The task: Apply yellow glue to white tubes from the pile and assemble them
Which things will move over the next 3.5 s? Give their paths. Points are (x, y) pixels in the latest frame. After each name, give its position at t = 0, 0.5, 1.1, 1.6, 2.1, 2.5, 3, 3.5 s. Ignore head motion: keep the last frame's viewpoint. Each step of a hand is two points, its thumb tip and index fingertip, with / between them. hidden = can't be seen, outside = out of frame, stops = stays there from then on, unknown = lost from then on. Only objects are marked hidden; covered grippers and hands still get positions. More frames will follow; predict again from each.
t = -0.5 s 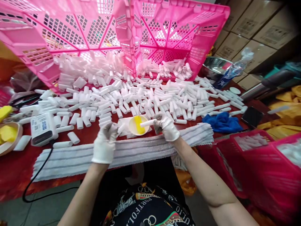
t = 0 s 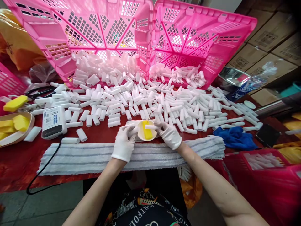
white plastic tube: (151, 127) (148, 131) (147, 134) (148, 139) (154, 142) (156, 153) (169, 159) hidden
short white tube cap: (133, 131) (126, 130) (126, 134) (121, 131) (139, 142) (150, 154) (163, 159) hidden
left hand: (136, 133)/(134, 126) (132, 131)/(127, 126) (134, 135)/(129, 130) (127, 131)/(126, 127) (143, 144)/(143, 138) (147, 144)/(147, 155) (160, 151)/(161, 154) (118, 126)/(118, 120)
right hand: (156, 128)/(154, 125) (151, 135)/(151, 130) (151, 136)/(151, 133) (152, 139)/(153, 138) (161, 137)/(159, 136) (162, 145)/(160, 151) (177, 147)/(173, 154) (138, 137)/(137, 138)

